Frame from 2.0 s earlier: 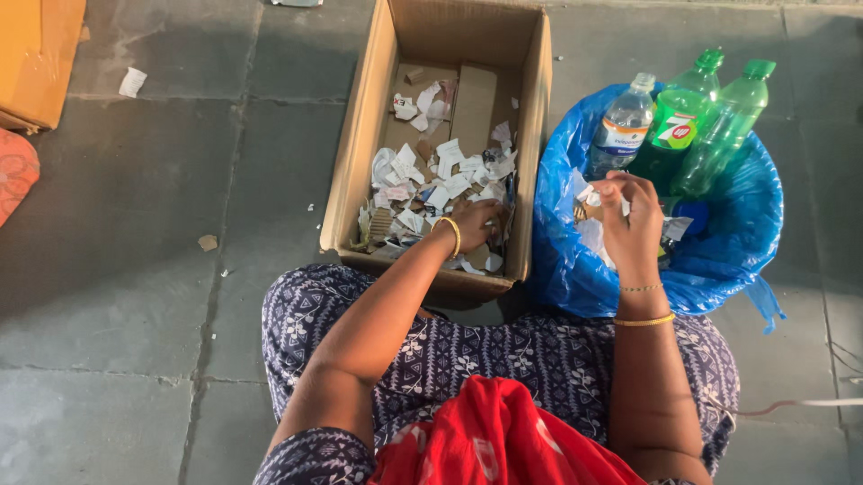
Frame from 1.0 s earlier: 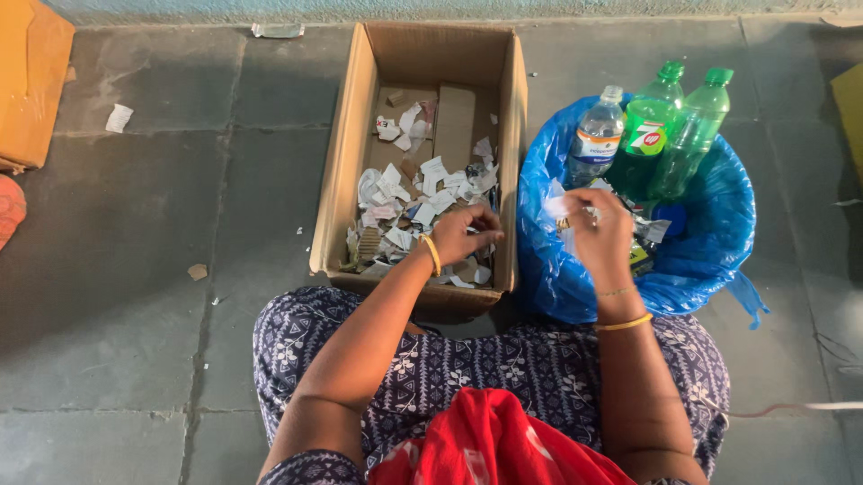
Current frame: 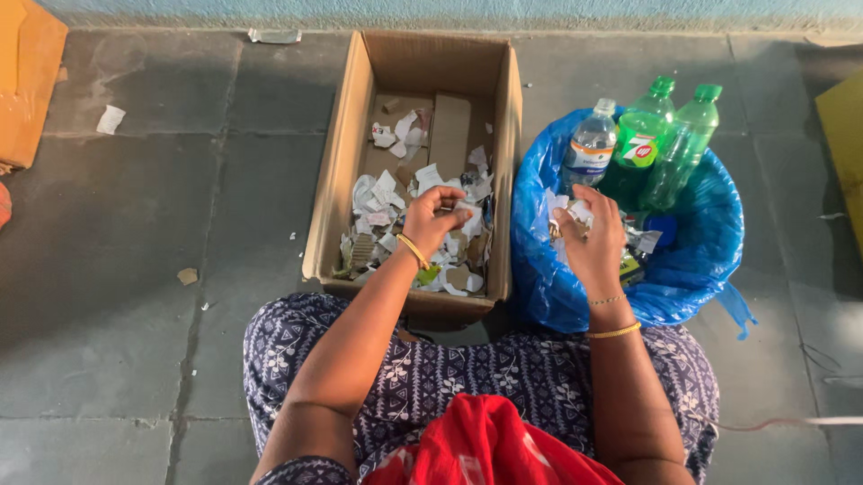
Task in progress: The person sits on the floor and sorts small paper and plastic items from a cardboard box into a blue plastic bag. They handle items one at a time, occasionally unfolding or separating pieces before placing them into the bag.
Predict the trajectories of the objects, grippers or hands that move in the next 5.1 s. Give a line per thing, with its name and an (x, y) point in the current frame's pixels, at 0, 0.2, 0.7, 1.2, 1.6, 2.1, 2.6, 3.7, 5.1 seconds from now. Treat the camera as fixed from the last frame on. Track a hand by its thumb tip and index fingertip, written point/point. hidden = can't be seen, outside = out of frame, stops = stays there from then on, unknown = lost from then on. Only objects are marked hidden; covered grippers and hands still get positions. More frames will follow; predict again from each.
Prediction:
small square white paper scrap: (467, 210) (496, 235) (491, 222) hidden hidden hidden hidden hidden hidden
small folded white paper scrap: hidden hidden hidden hidden (473, 222) (499, 221) (549, 205) hidden hidden
left hand: (468, 215)/(464, 200) (490, 225)/(493, 220) (486, 214)/(490, 209) (447, 244)/(461, 223) (470, 229)/(472, 220) (498, 227)/(495, 227) (486, 228)/(477, 219) (449, 240)/(455, 231) (446, 226)/(451, 213)
right hand: (556, 213)/(575, 189) (520, 224)/(530, 205) (519, 232)/(521, 218) (629, 187)/(607, 196) (626, 187)/(606, 191) (506, 232)/(512, 224) (556, 214)/(562, 208) (564, 207)/(568, 200) (572, 196)/(576, 201)

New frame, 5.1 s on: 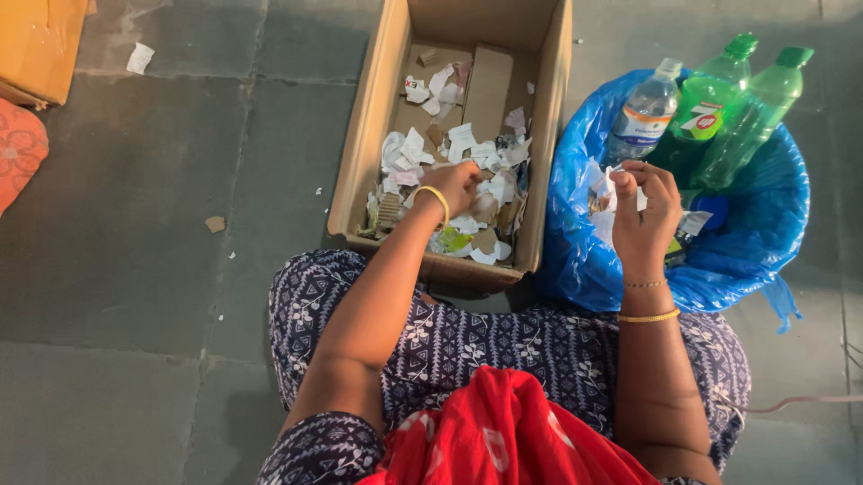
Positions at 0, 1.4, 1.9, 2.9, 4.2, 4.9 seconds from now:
small brown cardboard scrap: hidden (528, 196) (557, 201) hidden hidden hidden
tan cardboard piece: hidden hidden hidden (534, 191) (615, 183) (615, 183)
left hand: (472, 196)/(478, 183) (525, 206)/(530, 179) (518, 204)/(517, 179) (515, 192)/(515, 174) (503, 175)/(492, 112) (512, 197)/(535, 175)
right hand: (619, 172)/(621, 179) (553, 205)/(561, 191) (566, 200)/(563, 194) (561, 200)/(568, 185) (648, 175)/(669, 161) (641, 174)/(656, 162)

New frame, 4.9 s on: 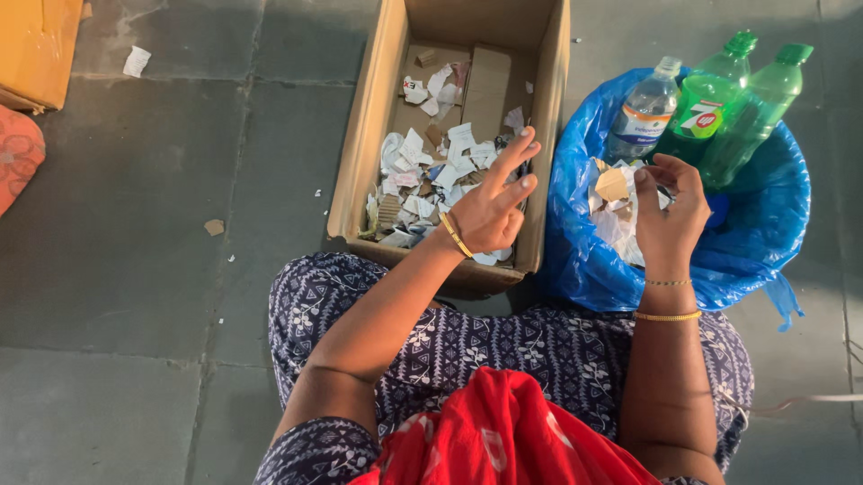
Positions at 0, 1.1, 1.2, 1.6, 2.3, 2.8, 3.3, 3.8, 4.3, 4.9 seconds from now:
grey square card piece: hidden hidden hidden hidden hidden hidden hidden (482, 194) (524, 200) (638, 207)
left hand: (512, 198)/(534, 177) (543, 253)/(520, 188) (541, 268)/(512, 183) (520, 287)/(503, 180) (516, 289)/(500, 178) (525, 227)/(496, 142) (449, 200)/(450, 181) (465, 203)/(474, 178) (511, 194)/(519, 176) (479, 224)/(489, 221)
right hand: (641, 174)/(657, 161) (519, 227)/(528, 218) (515, 230)/(527, 223) (513, 234)/(526, 230) (513, 232)/(525, 224) (553, 208)/(573, 209) (594, 185)/(615, 188) (572, 194)/(589, 194) (533, 219)/(541, 203) (683, 170)/(669, 176)

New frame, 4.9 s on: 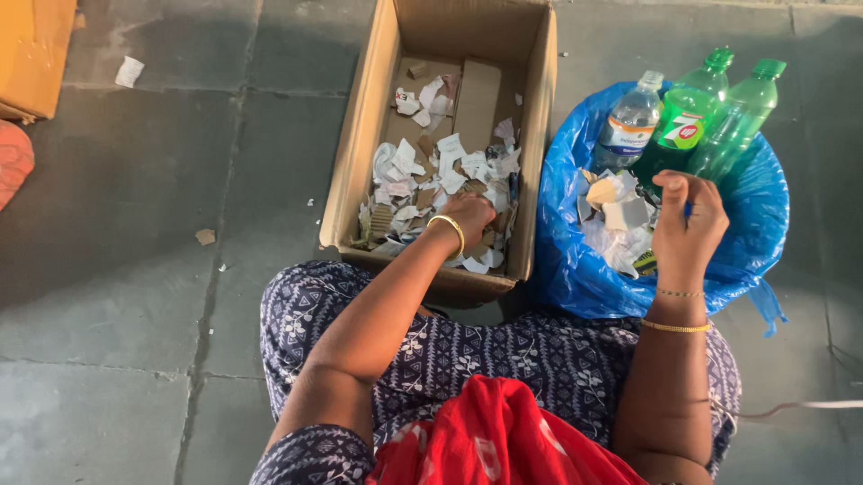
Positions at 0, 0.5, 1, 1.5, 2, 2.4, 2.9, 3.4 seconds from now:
folded white paper strip: hidden (503, 198) (511, 202) (524, 194) (528, 193) (520, 201) (523, 201) (612, 194)
left hand: (473, 229)/(483, 227) (496, 207)/(500, 193) (502, 203)/(510, 180) (513, 200)/(511, 148) (525, 207)/(536, 195) (522, 203)/(524, 202) (526, 210)/(511, 213) (485, 159)/(495, 154)
right hand: (673, 176)/(660, 182) (646, 176)/(645, 183) (522, 225)/(533, 209) (519, 219)/(536, 213) (531, 216)/(552, 216) (524, 220)/(545, 213) (528, 216)/(547, 211) (624, 183)/(635, 179)

